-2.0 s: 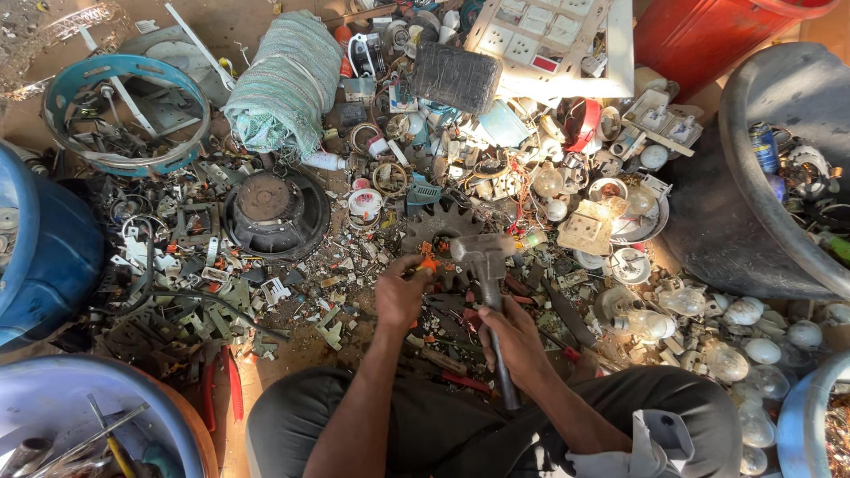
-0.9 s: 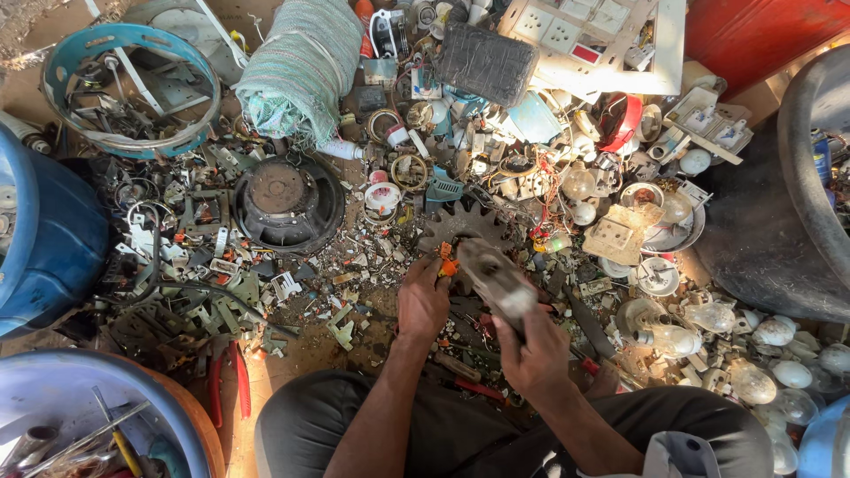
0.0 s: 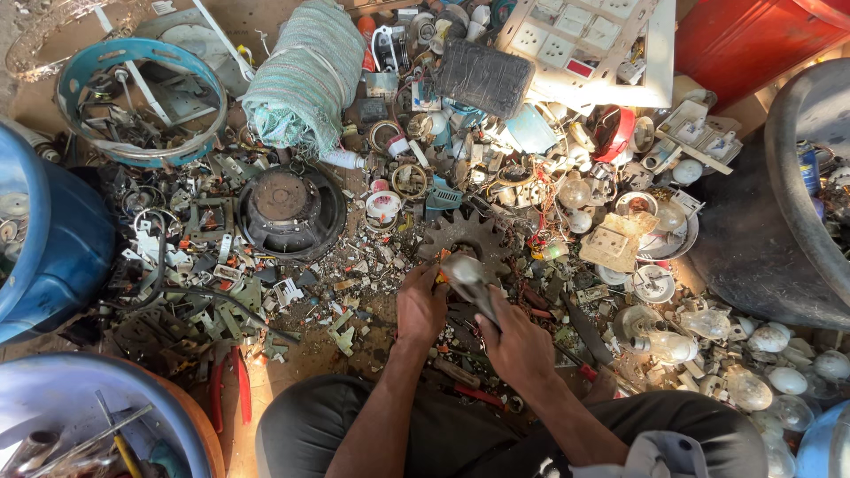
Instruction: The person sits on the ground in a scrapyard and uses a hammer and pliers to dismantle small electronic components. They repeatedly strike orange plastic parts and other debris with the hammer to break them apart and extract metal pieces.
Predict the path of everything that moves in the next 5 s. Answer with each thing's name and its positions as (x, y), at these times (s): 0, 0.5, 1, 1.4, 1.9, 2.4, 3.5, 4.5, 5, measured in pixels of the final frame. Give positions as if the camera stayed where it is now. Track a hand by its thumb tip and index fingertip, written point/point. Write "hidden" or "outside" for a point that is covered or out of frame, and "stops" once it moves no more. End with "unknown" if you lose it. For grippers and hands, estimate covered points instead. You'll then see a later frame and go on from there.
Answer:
steel hammer with dark handle: (478, 292) (476, 287) (489, 286) (488, 287) (491, 291) (499, 291) (498, 313) stops
small orange fragment with metal: hidden hidden hidden hidden hidden hidden (466, 358) (496, 376) (465, 371)
left hand: (439, 284)/(437, 267) (441, 284)/(435, 263) (445, 280)/(431, 262) (446, 283)/(432, 265) (442, 282)/(431, 264) (428, 268)/(431, 268) (457, 358)/(459, 335) (454, 371)/(462, 343) (448, 351)/(472, 356)
right hand: (483, 321)/(497, 286) (479, 318)/(494, 287) (486, 317)/(500, 286) (485, 315)/(498, 284) (488, 320)/(503, 289) (492, 312)/(493, 296) (483, 369)/(480, 350) (510, 380)/(501, 373) (471, 386)/(474, 371)

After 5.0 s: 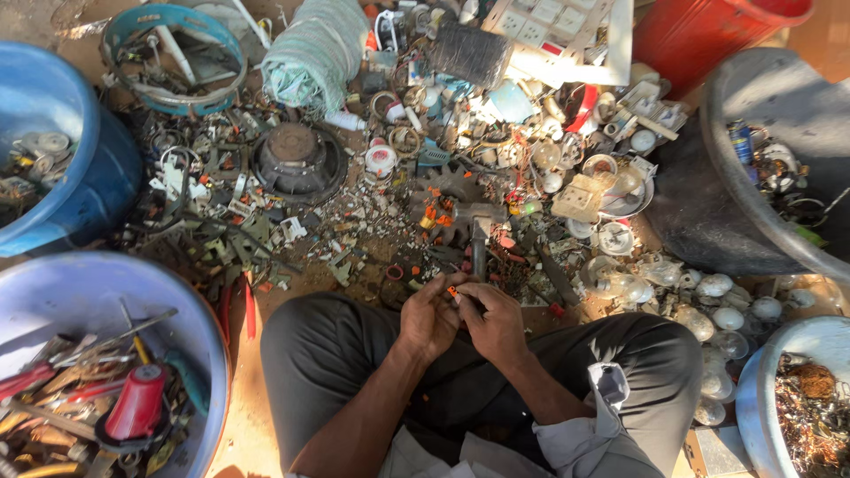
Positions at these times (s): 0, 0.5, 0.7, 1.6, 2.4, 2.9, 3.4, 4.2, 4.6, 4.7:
steel hammer with dark handle: (479, 242) (479, 242) (479, 242) (479, 242) (479, 242) (479, 242) (490, 232) (471, 217) (489, 208) (469, 212)
small orange fragment with metal: (453, 291) (469, 304) (453, 303) (470, 302) hidden hidden hidden hidden hidden hidden
left hand: (439, 276)/(460, 280) (447, 284)/(453, 263) (447, 285)/(452, 267) (463, 282)/(481, 301) (400, 251)/(401, 246) (431, 225)/(423, 214) stops
right hand: (458, 300)/(460, 288) (465, 304)/(465, 300) (451, 310)/(456, 302) (483, 276)/(464, 288) (687, 315)/(679, 310) (587, 301)/(594, 281) (482, 245)/(479, 252) (473, 253)/(486, 219) (478, 243)/(498, 211) (471, 252)/(484, 217)

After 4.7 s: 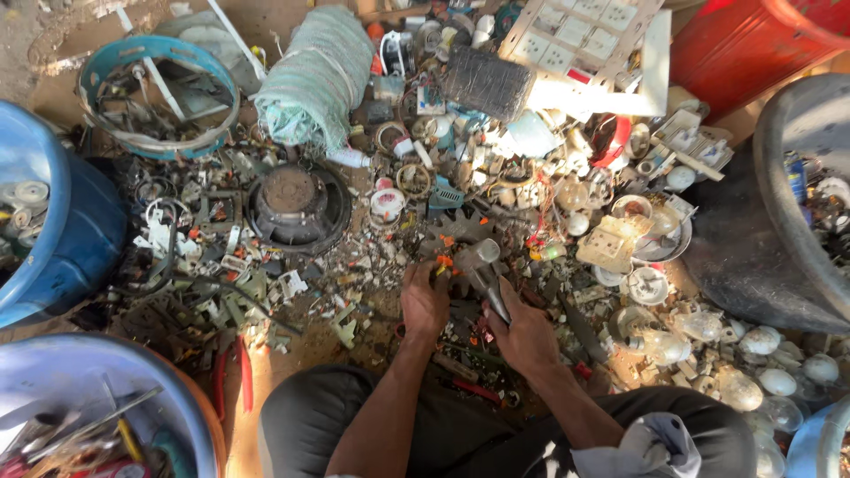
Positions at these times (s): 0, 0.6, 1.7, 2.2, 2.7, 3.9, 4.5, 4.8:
steel hammer with dark handle: (487, 279) (500, 281) (516, 317) (527, 318) stops
orange and yellow plastic component: (442, 264) (444, 269) (430, 279) (474, 291) (431, 299) (485, 318) (500, 326) (496, 328)
left hand: (444, 273)/(437, 264) (447, 275)/(438, 267) (433, 282)/(430, 269) (475, 294)/(480, 289) (419, 274)/(432, 278) (486, 314)/(484, 309) (496, 325)/(497, 330) (498, 323)/(497, 333)
right hand: (488, 314)/(502, 274) (496, 314)/(513, 277) (501, 336)/(518, 334) (486, 306)/(478, 297) (474, 279)/(474, 258) (497, 319)/(497, 311) (509, 328)/(503, 327) (509, 326)/(502, 322)

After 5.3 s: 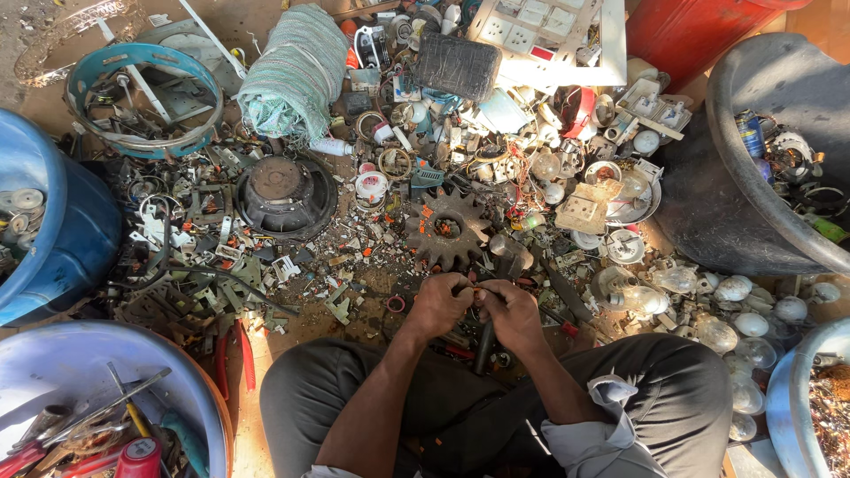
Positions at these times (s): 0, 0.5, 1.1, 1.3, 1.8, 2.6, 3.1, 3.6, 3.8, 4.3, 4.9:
pliers with pinkish-red handles: hidden hidden hidden hidden hidden hidden hidden hidden hidden (455, 296) (489, 279)
orange and yellow plastic component: (473, 289) (475, 290) (477, 287) (478, 289) (479, 293) (477, 286) (475, 286) (474, 289) (439, 280) (381, 262) (407, 275)
left hand: (472, 291)/(466, 302) (476, 291)/(472, 299) (475, 289)/(473, 293) (471, 292)/(466, 291) (476, 296)/(472, 292) (470, 286)/(473, 282) (474, 286)/(473, 283) (470, 291)/(473, 295) (452, 275)/(456, 273) (389, 241)/(394, 241) (411, 249)/(414, 241)
right hand: (484, 293)/(479, 288) (484, 291)/(484, 285) (486, 290)/(482, 284) (488, 287)/(478, 283) (488, 290)/(480, 290) (490, 284)/(483, 279) (485, 285)/(479, 285) (479, 287)/(472, 293) (471, 295)/(468, 296) (460, 317)/(456, 308) (473, 299)/(473, 295)

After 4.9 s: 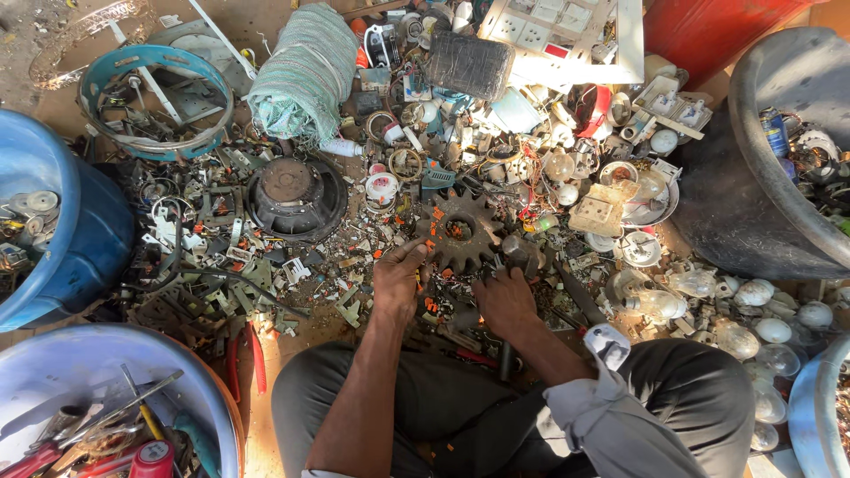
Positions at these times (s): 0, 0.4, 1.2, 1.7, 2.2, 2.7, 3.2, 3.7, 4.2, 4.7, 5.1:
pliers with pinkish-red handles: (501, 276) (483, 307) (464, 302) (465, 299) (462, 294) (460, 291) (459, 296) (465, 296) (481, 297) (465, 315) (470, 305)
orange and yellow plastic component: (418, 272) (419, 271) (435, 252) (437, 251) (434, 254) (434, 251) (429, 249) (430, 250) (431, 278) (422, 255) (436, 259)
left hand: (423, 246)/(426, 239) (417, 240)/(423, 235) (430, 244)/(432, 239) (433, 243)/(438, 242) (430, 243)/(438, 242) (425, 232)/(445, 244) (423, 238)/(431, 252) (429, 234)/(430, 268) (436, 254)/(419, 278) (423, 237)/(424, 268) (438, 254)/(447, 248)
right hand: (484, 297)/(484, 292) (480, 312)/(487, 298) (469, 326)/(458, 315) (466, 317)/(462, 310) (467, 318)/(459, 308) (466, 320)/(465, 312) (467, 323)/(458, 312) (471, 326)/(471, 311) (499, 318)/(490, 293) (479, 345)/(473, 337) (477, 334)/(477, 327)

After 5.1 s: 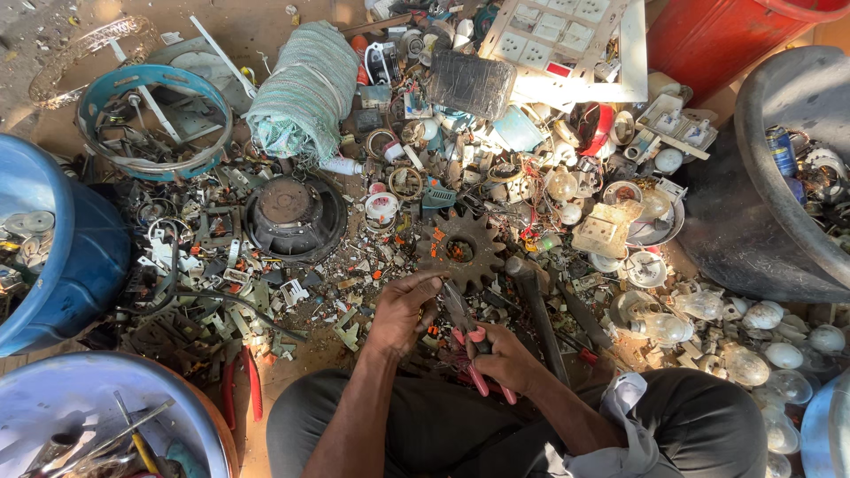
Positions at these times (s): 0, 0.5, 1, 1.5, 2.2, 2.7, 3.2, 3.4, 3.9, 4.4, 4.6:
steel hammer with dark handle: (534, 300) (534, 300) (534, 300) (534, 300) (534, 300) (534, 300) (534, 300) (534, 300) (515, 313) (522, 307) (524, 284)
pliers with pinkish-red handles: (470, 335) (472, 338) (468, 356) stops
orange and yellow plastic component: (436, 287) (431, 281) (471, 298) (472, 301) (470, 301) (434, 303) (451, 304) (455, 300) (446, 275) (436, 270) (436, 270)
left hand: (438, 282)/(447, 275) (430, 273)/(437, 266) (470, 301)/(471, 291) (474, 300)/(478, 299) (467, 298)/(472, 295) (421, 270)/(440, 274) (442, 290)/(446, 278) (446, 296)/(447, 279) (448, 276)/(443, 261) (436, 278)/(430, 255) (435, 279)/(428, 259)
right hand: (477, 364)/(478, 357) (477, 361)/(481, 347) (482, 302)/(479, 298) (482, 308)/(478, 301) (480, 303)/(475, 301) (617, 297)/(599, 294) unknown

